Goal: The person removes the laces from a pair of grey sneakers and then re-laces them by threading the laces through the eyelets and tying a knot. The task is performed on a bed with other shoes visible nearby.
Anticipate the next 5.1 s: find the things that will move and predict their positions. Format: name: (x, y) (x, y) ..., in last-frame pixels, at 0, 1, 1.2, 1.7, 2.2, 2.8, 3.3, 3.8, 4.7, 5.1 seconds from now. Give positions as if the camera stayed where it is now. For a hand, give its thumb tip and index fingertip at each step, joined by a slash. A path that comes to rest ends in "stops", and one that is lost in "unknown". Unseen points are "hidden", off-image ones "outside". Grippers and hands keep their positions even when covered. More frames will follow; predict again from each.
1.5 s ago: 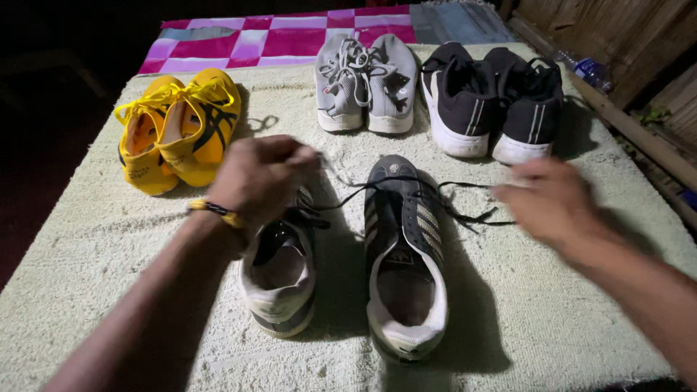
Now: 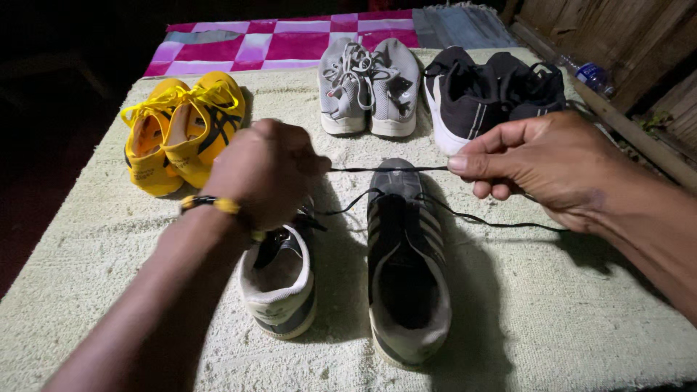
black shoelace: (403, 171) (512, 188) (516, 191) (511, 159) (488, 175) (526, 198) (464, 215) (451, 200) (460, 214) (457, 200)
left hand: (318, 168)/(305, 173) (394, 195)/(390, 193) (398, 199)/(397, 194) (404, 201)/(397, 196) (408, 208)/(407, 203) (408, 205)/(405, 201) (369, 180)/(358, 196) (373, 224)/(359, 216) (369, 217)/(357, 210) (395, 210)/(365, 180)
right hand: (459, 166)/(463, 162) (426, 219)/(437, 222) (423, 210)/(446, 219) (432, 205)/(438, 203) (430, 208)/(429, 210) (424, 200)/(423, 202) (502, 169)/(495, 170) (481, 148)/(471, 163) (472, 137)/(460, 147) (456, 205)/(457, 214)

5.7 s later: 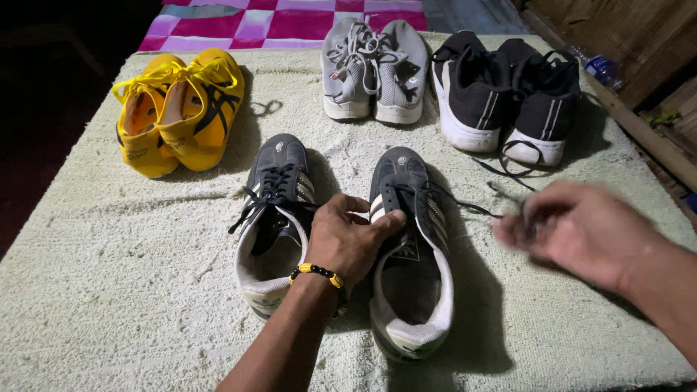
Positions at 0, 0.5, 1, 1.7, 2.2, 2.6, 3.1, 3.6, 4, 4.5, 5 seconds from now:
black shoelace: (485, 209) (484, 244) (479, 245) (491, 222) (472, 241) (485, 232) (476, 231) (464, 235) (465, 236) (463, 234) (475, 239)
left hand: (401, 216)/(366, 211) (402, 217)/(366, 214) (396, 195)/(393, 180) (403, 179)/(417, 132) (357, 169)/(366, 163) (451, 149)/(450, 162) (449, 160)/(448, 124) (407, 133)/(404, 145) (404, 98)/(402, 106) (386, 181)/(376, 184) (405, 207)/(362, 192)
right hand: (524, 202)/(521, 211) (459, 194)/(458, 181) (434, 175)/(449, 194) (485, 130)/(482, 159) (489, 127)/(489, 165) (478, 123)/(486, 170) (511, 149)/(512, 190) (537, 129)/(521, 166) (597, 76)/(571, 93) outside/(690, 39) (430, 192)/(429, 186)

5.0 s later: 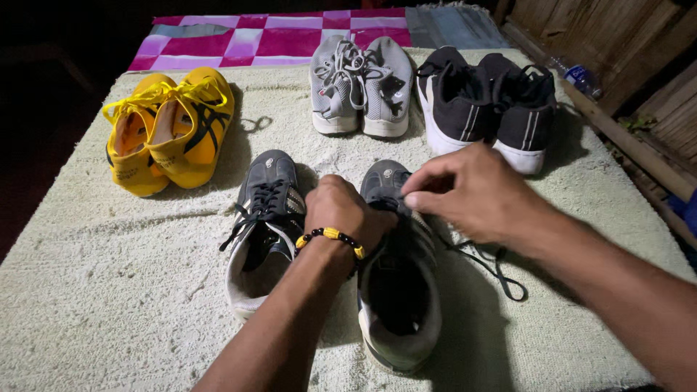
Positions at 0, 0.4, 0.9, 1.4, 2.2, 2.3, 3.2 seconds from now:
black shoelace: (463, 248) (517, 226) (494, 227) (505, 225) (501, 226) (504, 225) (496, 272)
left hand: (393, 219)/(351, 206) (363, 203)/(357, 211) (372, 206)/(362, 216) (364, 200)/(368, 199) (369, 199)/(364, 198) (367, 202)/(359, 202) (375, 203)/(348, 196)
right hand: (417, 204)/(415, 198) (391, 209)/(393, 213) (387, 209)/(389, 209) (390, 209)/(391, 205) (398, 207)/(387, 204) (396, 212)/(390, 202) (404, 228)/(425, 201)

